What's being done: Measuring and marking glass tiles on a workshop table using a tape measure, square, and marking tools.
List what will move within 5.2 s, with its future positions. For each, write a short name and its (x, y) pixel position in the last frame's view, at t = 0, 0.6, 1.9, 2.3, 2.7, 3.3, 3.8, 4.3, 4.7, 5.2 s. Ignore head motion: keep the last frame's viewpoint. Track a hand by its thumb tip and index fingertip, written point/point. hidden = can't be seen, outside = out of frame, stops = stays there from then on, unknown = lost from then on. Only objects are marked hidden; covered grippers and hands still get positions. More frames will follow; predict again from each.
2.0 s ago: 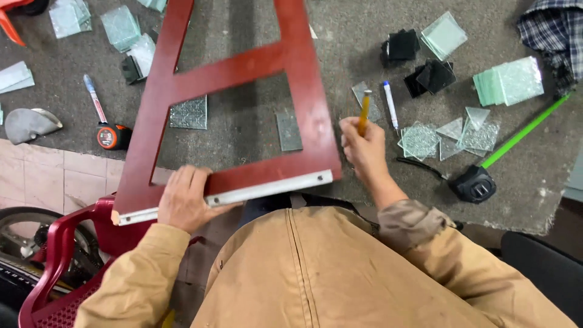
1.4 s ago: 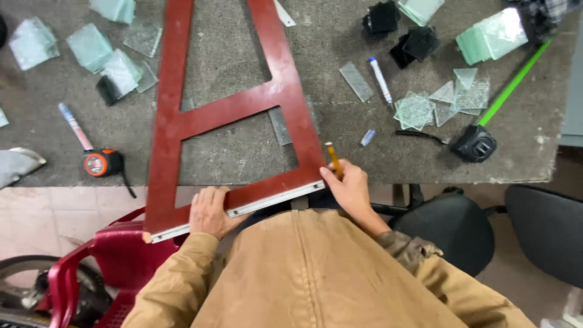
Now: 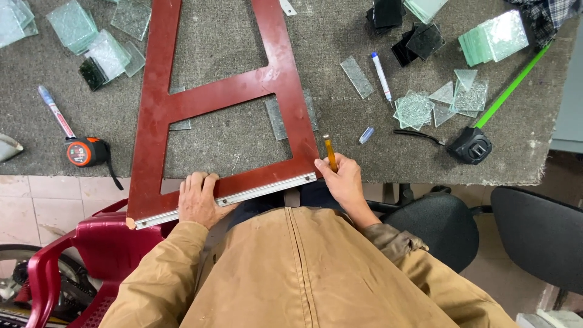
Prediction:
red triangular square: (221, 94) (220, 91) (249, 2) (251, 7) (233, 16) stops
yellow glass cutter: (331, 155) (334, 151) (347, 85) stops
clear textured glass tile: (281, 117) (281, 117) (281, 117) (281, 117) (281, 117) (297, 112) (308, 133) (300, 137) (297, 144) (293, 145)
black tape measure with green blade: (470, 146) (470, 146) (468, 144) (462, 155) (467, 158) (426, 134) (436, 108) (443, 101) (445, 110) (433, 115)
left hand: (240, 200)/(216, 179) (239, 199)/(216, 179) (277, 35)/(235, 6) (266, 39)/(229, 6) (257, 41)/(226, 25) (301, 119)/(272, 115) (295, 132)/(290, 128) (288, 134)/(282, 129) (285, 140)/(279, 135) (282, 142)/(276, 138)
right hand: (319, 161)/(323, 167) (320, 160)/(324, 167) (475, 136)/(488, 142) (464, 145)/(486, 155) (456, 149)/(469, 157) (420, 142)/(419, 117) (434, 120)/(427, 93) (438, 113)/(433, 82) (438, 120)/(434, 92) (428, 127)/(421, 98)

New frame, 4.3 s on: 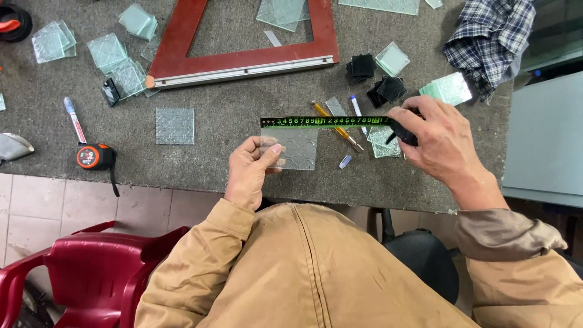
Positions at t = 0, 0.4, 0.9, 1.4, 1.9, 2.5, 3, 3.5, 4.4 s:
clear textured glass tile: (290, 148) (287, 153) (284, 156) (263, 147) (250, 151) stops
black tape measure with green blade: (404, 129) (405, 136) (396, 141) (365, 135) (323, 136) (327, 129) (323, 133) stops
left hand: (280, 147)/(275, 144) (277, 152)/(272, 148) (274, 154)/(270, 151) (252, 150)/(252, 148) (226, 147)/(218, 138) (229, 133)/(232, 132) (227, 131)/(227, 132) (236, 135)/(235, 134) (233, 143)/(233, 134)
right hand: (401, 138)/(394, 113) (400, 143)/(395, 119) (394, 149)/(386, 124) (362, 142)/(355, 123) (325, 146)/(316, 129) (328, 140)/(325, 118) (318, 145)/(325, 125) (320, 136)/(328, 128) (319, 135)/(338, 121)

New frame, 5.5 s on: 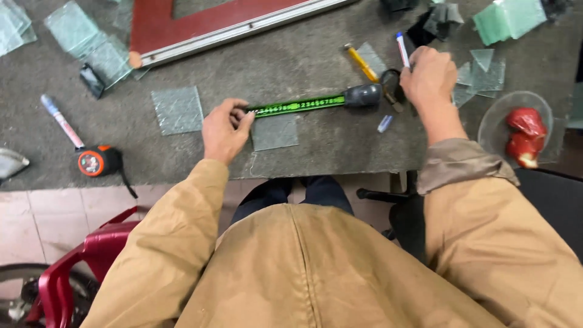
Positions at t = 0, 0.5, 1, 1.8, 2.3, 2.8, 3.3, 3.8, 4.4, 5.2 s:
black tape measure with green blade: (363, 97) (363, 97) (363, 96) (361, 97) (363, 97) (362, 98) (357, 97) (357, 101) (358, 137) (361, 133)
white marker with blue end: (404, 53) (400, 118) (308, 135) (305, 137) (305, 137) (314, 142) (347, 132) (366, 106) (369, 145) (371, 143)
left hand: (252, 115)/(248, 107) (256, 115)/(244, 107) (246, 111)/(243, 108) (278, 108)/(247, 108) (284, 110)/(247, 106) (285, 111)/(247, 104) (266, 111)/(245, 106) (255, 113)/(249, 111) (257, 143)/(255, 143) (267, 147)/(252, 139)
right hand: (406, 70)/(411, 67) (381, 116)/(382, 114) (298, 126)/(298, 123) (296, 125)/(297, 123) (296, 126)/(297, 123) (302, 131)/(302, 128) (344, 114)/(336, 100) (340, 102)/(362, 86) (342, 137)/(364, 128) (346, 133)/(367, 126)

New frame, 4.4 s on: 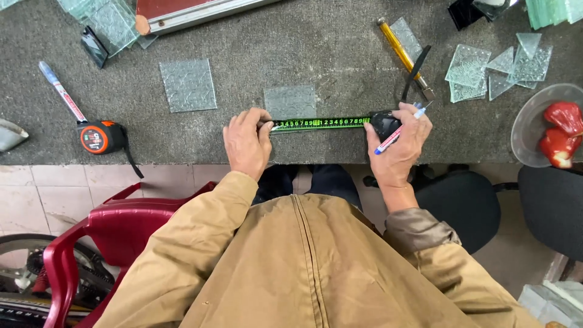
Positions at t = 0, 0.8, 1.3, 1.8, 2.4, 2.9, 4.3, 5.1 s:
red triangular square: (191, 9) (191, 9) (191, 9) (191, 9) (191, 9) (191, 9) outside outside
yellow glass cutter: (404, 57) (404, 57) (404, 57) (404, 57) (404, 57) (404, 57) (404, 57) (382, 42)
black tape measure with green blade: (384, 124) (388, 118) (407, 141) (410, 141) (431, 138) (429, 133) (461, 116) (474, 118)
white marker with blue end: (397, 133) (400, 130) (438, 156) (449, 151) (467, 134) (448, 134) (498, 69) (471, 58)
left hand: (272, 124)/(269, 124) (283, 129)/(267, 119) (302, 120)/(285, 103) (298, 45)/(326, 66) (406, 49)/(413, 59) (434, 61)/(421, 56) outside (309, 47)/outside
right hand: (365, 123)/(393, 114) (370, 118)/(397, 112) (410, 140)/(440, 135) (416, 150)/(443, 133) (456, 127)/(463, 120) (429, 131)/(443, 125) (470, 72)/(512, 52) (389, 61)/(394, 50)

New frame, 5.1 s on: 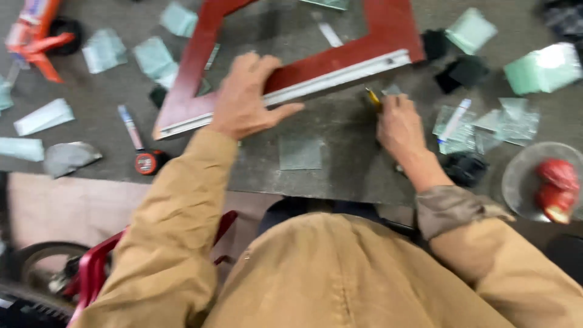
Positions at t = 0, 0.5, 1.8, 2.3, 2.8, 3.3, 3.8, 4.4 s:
red triangular square: (291, 59) (242, 11) (282, 110) stops
yellow glass cutter: (376, 102) (328, 149) (363, 187) stops
clear textured glass tile: (300, 151) (299, 150) (324, 137) stops
left hand: (303, 108)/(281, 71) (279, 131)/(258, 92) (287, 210)/(273, 186) (285, 208)/(269, 184) (288, 208)/(272, 185) (304, 210)/(287, 170) (337, 204)/(344, 157) (337, 203)/(344, 157)
right hand: (382, 117)/(386, 109) (313, 158)/(329, 151) (356, 188)/(362, 194) (354, 187)/(360, 193) (356, 186)/(362, 193) stops

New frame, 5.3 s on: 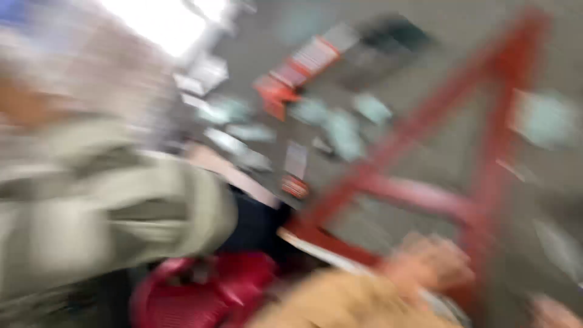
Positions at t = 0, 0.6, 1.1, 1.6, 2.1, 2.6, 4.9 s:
red triangular square: (414, 196) (406, 193) (403, 192) (403, 190) (402, 191) (403, 192) outside
yellow glass cutter: (507, 313) (550, 313) (526, 299) (493, 273) (488, 272) (483, 325) hidden
left hand: (439, 307)/(470, 279) (420, 309)/(450, 264) (420, 311)/(449, 264) (425, 312)/(449, 264) (422, 312)/(450, 264) (411, 310)/(446, 264) (472, 159)/(460, 140)
right hand: (483, 300)/(478, 286) (514, 284)/(519, 281) (507, 271)/(498, 265) (485, 253)/(486, 255) (481, 252)/(486, 258) (471, 296)/(476, 304) (474, 177)/(471, 167)

